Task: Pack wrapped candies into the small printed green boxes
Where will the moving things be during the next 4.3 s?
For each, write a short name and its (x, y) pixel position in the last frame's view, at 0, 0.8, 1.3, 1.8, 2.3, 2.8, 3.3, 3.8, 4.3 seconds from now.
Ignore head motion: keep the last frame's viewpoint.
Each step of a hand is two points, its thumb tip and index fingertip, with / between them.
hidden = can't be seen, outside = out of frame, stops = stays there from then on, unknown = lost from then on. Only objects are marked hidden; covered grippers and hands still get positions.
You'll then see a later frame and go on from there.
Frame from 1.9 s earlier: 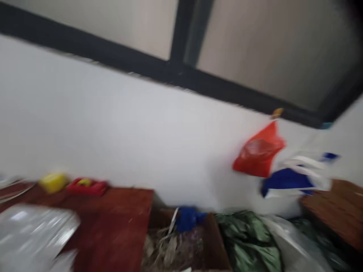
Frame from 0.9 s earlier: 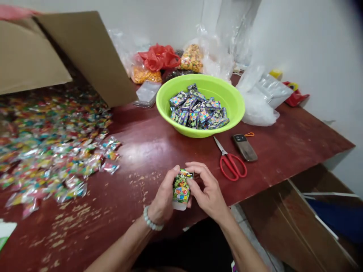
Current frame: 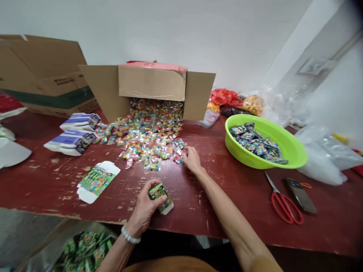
small green printed box: (161, 198) (151, 195) (160, 210) (156, 209) (153, 213) (151, 216) (139, 228) hidden hidden
orange candy in clear wrapper: (185, 151) (165, 184) (160, 193) hidden hidden hidden hidden hidden hidden
left hand: (168, 195)/(162, 184) (153, 198)/(143, 196) (170, 209)/(168, 196) (154, 190)/(165, 189) (151, 185)/(165, 188) (152, 189)/(158, 192) (132, 197)/(149, 194) (89, 201)/(78, 191) (105, 186)/(97, 183)
right hand: (183, 154)/(183, 151) (172, 183)/(166, 182) (171, 182)/(168, 182) (170, 188)/(168, 177) (158, 199)/(152, 201) (152, 210)/(151, 203) (139, 245)/(129, 209) (160, 195)/(161, 183) (161, 194)/(160, 185)

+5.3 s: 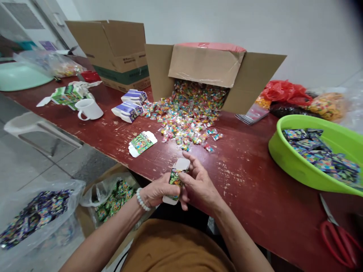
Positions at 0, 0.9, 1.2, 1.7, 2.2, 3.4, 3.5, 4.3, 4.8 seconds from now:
small green printed box: (176, 181) (180, 180) (180, 183) (178, 184) (177, 183) (173, 175) (173, 175) (184, 176) (181, 179)
left hand: (182, 192)/(187, 194) (183, 172)/(179, 165) (184, 172)/(181, 168) (179, 163)/(191, 171) (178, 161)/(191, 175) (176, 171)/(174, 162) (174, 170)/(170, 164) (190, 180)/(192, 167) (185, 164)/(189, 167)
right hand: (181, 173)/(184, 155) (187, 166)/(187, 167) (186, 168)/(187, 164) (186, 170)/(185, 174) (183, 168)/(182, 172) (207, 149)/(208, 152) (206, 150)/(207, 154) (192, 162)/(189, 153) (187, 167)/(186, 165)

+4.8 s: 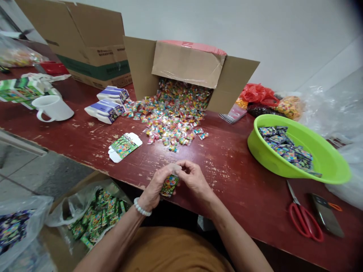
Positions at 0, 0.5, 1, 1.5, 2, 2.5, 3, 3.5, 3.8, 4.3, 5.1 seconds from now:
small green printed box: (170, 184) (170, 183) (167, 179) (122, 197) hidden hidden hidden hidden hidden hidden hidden
small green printed box: (124, 146) (124, 146) (124, 146) (124, 146) (124, 146) (126, 152) (124, 149) (158, 186) (161, 184) stops
left hand: (173, 168)/(177, 170) (168, 160)/(180, 163) (169, 162)/(174, 161) (122, 180)/(126, 177) (127, 152)/(121, 145) (124, 152)/(122, 153) (125, 150)/(124, 155) (159, 191)/(173, 193) (164, 195)/(177, 187) (166, 191)/(175, 197) (175, 188)/(174, 191)
right hand: (175, 171)/(174, 168) (174, 170)/(176, 171) (165, 196)/(168, 165) (153, 191)/(155, 164) (169, 173)/(168, 166) (170, 171)/(168, 165) (164, 164)/(167, 154) (165, 169)/(163, 158) (165, 177)/(168, 155) (170, 181)/(167, 174) (173, 178)/(174, 162)

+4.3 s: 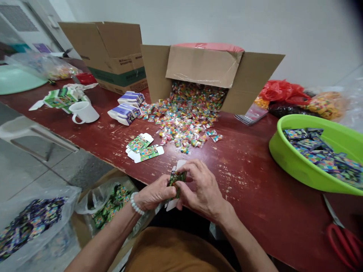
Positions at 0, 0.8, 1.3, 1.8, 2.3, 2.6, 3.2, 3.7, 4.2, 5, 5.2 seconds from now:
small green printed box: (177, 184) (175, 185) (184, 179) (185, 189) (177, 192) (176, 189) (178, 191) (179, 189) (176, 188) (170, 167) (166, 172)
left hand: (178, 192)/(186, 199) (186, 190)/(185, 192) (185, 178)/(176, 161) (185, 179)/(185, 174) (178, 172)/(188, 178) (176, 170)/(186, 179) (178, 168)/(189, 168) (176, 166)/(195, 178) (177, 166)/(190, 170) (171, 160)/(167, 153) (171, 168)/(166, 158)
right hand: (181, 182)/(179, 175) (185, 179)/(186, 163) (191, 168)/(191, 164) (189, 173)/(190, 175) (184, 177)/(190, 165) (183, 177)/(185, 176) (185, 177)/(184, 178) (183, 171)/(182, 174) (182, 175)/(182, 178) (217, 137)/(220, 137) (216, 138)/(219, 139)

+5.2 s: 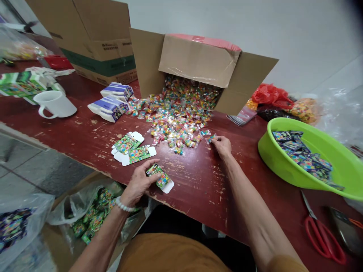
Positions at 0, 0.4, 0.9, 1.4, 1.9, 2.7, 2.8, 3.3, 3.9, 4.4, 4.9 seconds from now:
small green printed box: (160, 178) (169, 180) (180, 197) (176, 192) (177, 197) (169, 192) (170, 192) hidden hidden hidden hidden
small green printed box: (139, 154) (139, 154) (139, 154) (139, 154) (139, 154) (139, 154) (139, 154) (139, 154) (140, 157) (160, 207) (161, 196)
blue and orange wrapped candy: (211, 139) (188, 172) (187, 184) hidden hidden hidden hidden hidden hidden hidden hidden
left hand: (165, 173)/(160, 161) (169, 182)/(161, 172) (187, 197)/(187, 186) (177, 177)/(183, 172) (178, 174)/(185, 173) (172, 171)/(179, 168) (168, 170)/(177, 171) (115, 186)/(112, 174) (140, 159)/(135, 159) (164, 217)/(175, 216) (177, 198)/(176, 201)
right hand: (211, 139)/(213, 140) (189, 173)/(191, 172) (191, 180)/(190, 182) (189, 179)/(188, 175) (184, 184)/(179, 183) (170, 208)/(172, 176) (172, 204)/(170, 177) (168, 185)/(170, 169) (171, 176)/(172, 166) unknown

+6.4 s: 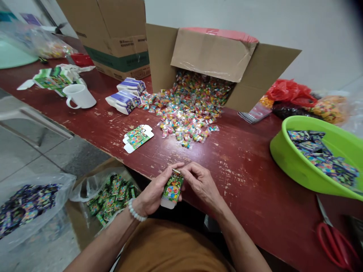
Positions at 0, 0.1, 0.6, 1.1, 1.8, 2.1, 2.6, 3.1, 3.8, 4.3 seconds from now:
small green printed box: (172, 188) (172, 187) (172, 187) (170, 183) (155, 158) (161, 163) (175, 179) (179, 182) (176, 186) (174, 185)
yellow and blue wrapped candy: (186, 144) (186, 144) (186, 144) (186, 144) (188, 148) (181, 162) (183, 169) (184, 175) hidden hidden
left hand: (173, 166)/(183, 165) (172, 164)/(183, 164) (173, 162)/(184, 164) (171, 160)/(184, 170) (165, 155)/(159, 149) (163, 156)/(155, 152) (174, 181)/(173, 170) (186, 188)/(190, 174) (179, 167)/(186, 175) (174, 162)/(187, 165)
right hand: (181, 173)/(180, 178) (179, 173)/(180, 176) (180, 171)/(181, 175) (177, 170)/(173, 174) (188, 151)/(189, 150) (183, 165)/(187, 159) (187, 173)/(187, 165) (190, 174)/(185, 166) (181, 172)/(178, 170) (178, 171)/(181, 173)

